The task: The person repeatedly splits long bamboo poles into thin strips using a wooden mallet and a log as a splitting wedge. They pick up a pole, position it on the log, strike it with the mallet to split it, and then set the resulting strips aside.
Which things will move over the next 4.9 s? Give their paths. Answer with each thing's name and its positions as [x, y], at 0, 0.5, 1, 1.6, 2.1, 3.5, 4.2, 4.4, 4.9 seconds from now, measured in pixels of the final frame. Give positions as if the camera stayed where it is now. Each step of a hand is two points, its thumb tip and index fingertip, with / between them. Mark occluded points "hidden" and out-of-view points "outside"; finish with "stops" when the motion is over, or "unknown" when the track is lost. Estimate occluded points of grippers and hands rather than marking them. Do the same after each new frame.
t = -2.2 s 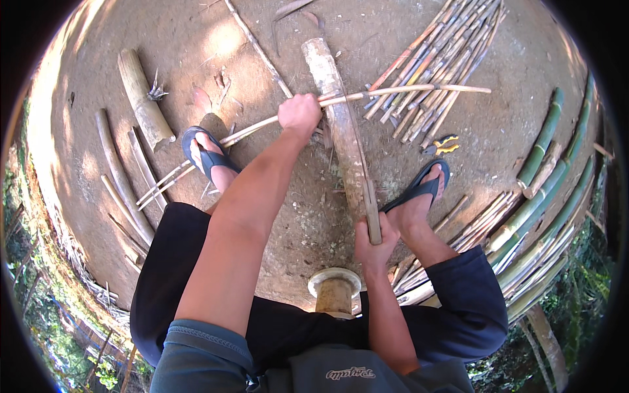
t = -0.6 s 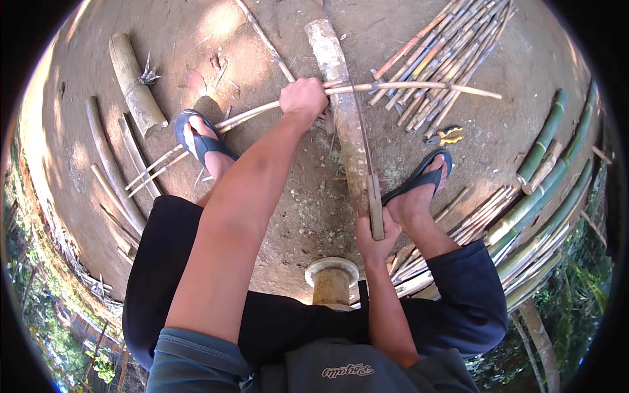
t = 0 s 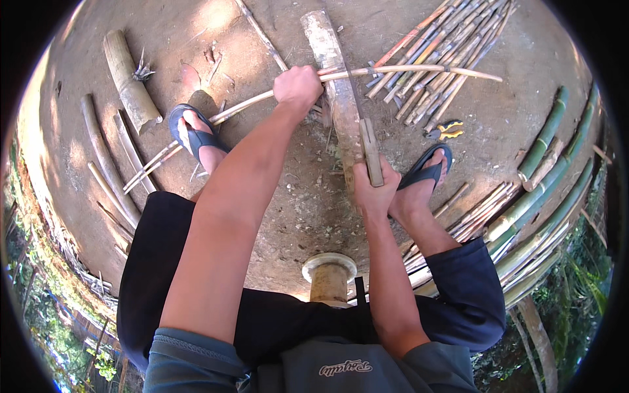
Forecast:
hand saw with wooden handle: [362, 110] [363, 124] [373, 125] [385, 153] [380, 159] [378, 146] [376, 141] [373, 132] [377, 139]
orange-tipped bamboo cane: [231, 111] [231, 110] [234, 113] [234, 110] [235, 108] [238, 95] stops
left hand: [312, 82]/[308, 84] [310, 80]/[308, 82] [316, 76]/[315, 80] [311, 75]/[311, 77] [312, 83]/[310, 75] [322, 69]/[312, 90] stops
right hand: [360, 173]/[364, 176] [364, 179]/[368, 184] [374, 181]/[378, 186] [389, 226]/[389, 230] [388, 230]/[390, 239] [380, 211]/[380, 215] [377, 203]/[380, 208] [374, 194]/[377, 198] [375, 194]/[378, 199]

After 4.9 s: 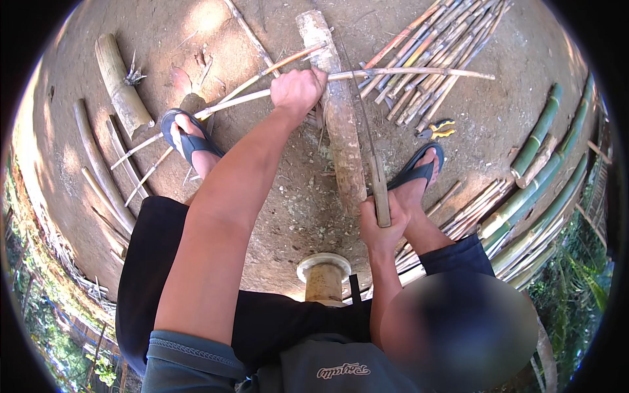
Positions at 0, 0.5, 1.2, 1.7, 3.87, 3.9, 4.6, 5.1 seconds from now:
hand saw with wooden handle: [371, 140] [364, 116] [366, 113] [372, 147] [374, 138] [376, 145] [371, 117] [505, 155]
right hand: [369, 194]/[372, 199] [367, 178]/[370, 183] [370, 174]/[373, 180] [372, 203]/[375, 207] [378, 201]/[379, 204] [379, 206]/[381, 209] [370, 171]/[371, 171] [492, 164]/[492, 171]

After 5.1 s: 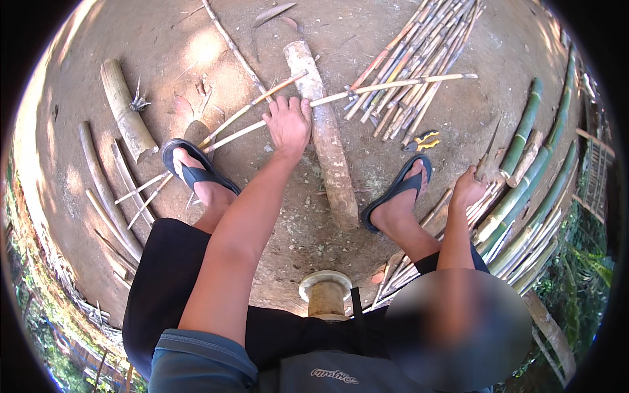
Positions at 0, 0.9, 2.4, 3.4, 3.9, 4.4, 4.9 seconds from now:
hand saw with wooden handle: [486, 155] [354, 157] [349, 157] [347, 147] [349, 154] [351, 144] [374, 114]
right hand: [475, 166]/[476, 173] [362, 212]/[363, 216] [351, 211]/[356, 217] [350, 199]/[355, 202] [352, 209]/[356, 211] [356, 193]/[359, 196] [374, 171]/[375, 168]

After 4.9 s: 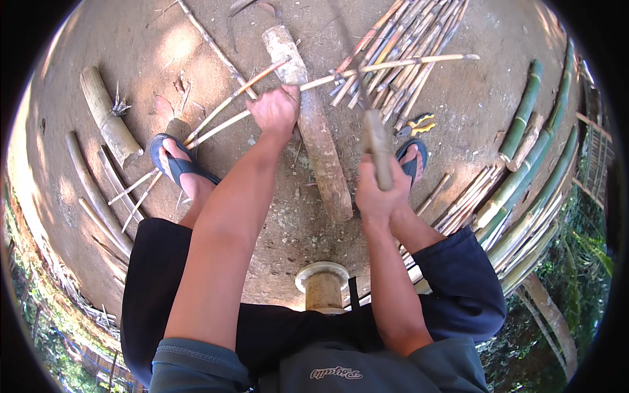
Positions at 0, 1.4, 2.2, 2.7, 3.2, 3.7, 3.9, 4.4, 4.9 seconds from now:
hand saw with wooden handle: [365, 98] [464, 138] stops
long pale bamboo cane: [254, 110] [28, 124] [121, 82] [401, 81] [444, 74] [431, 22] hidden hidden hidden
orange-tipped bamboo cane: [210, 118] [210, 118] [210, 118] [210, 118] [210, 118] [198, 124] [186, 117] outside outside
thin grey knobbly bamboo cane: [210, 41] [210, 41] [210, 41] [210, 41] [210, 41] [210, 41] [210, 41] [210, 41] [174, 29]
short pale bamboo piece: hidden [573, 200] [463, 231] hidden hidden hidden hidden hidden hidden
left hand: [286, 82]/[281, 99] [436, 34]/[234, 6] [290, 99]/[241, 113] [375, 222]/[376, 221] [380, 157]/[409, 136] [206, 131]/[199, 117] [195, 118]/[198, 104] [236, 53]/[201, 53] [219, 59]/[234, 61]
right hand: [366, 161]/[367, 158] [567, 187]/[553, 169] [466, 228]/[471, 225] [523, 280]/[531, 250] [373, 206]/[388, 186] [407, 98]/[422, 98] [372, 77]/[403, 55] [368, 85]/[378, 79] [374, 126]/[379, 103]

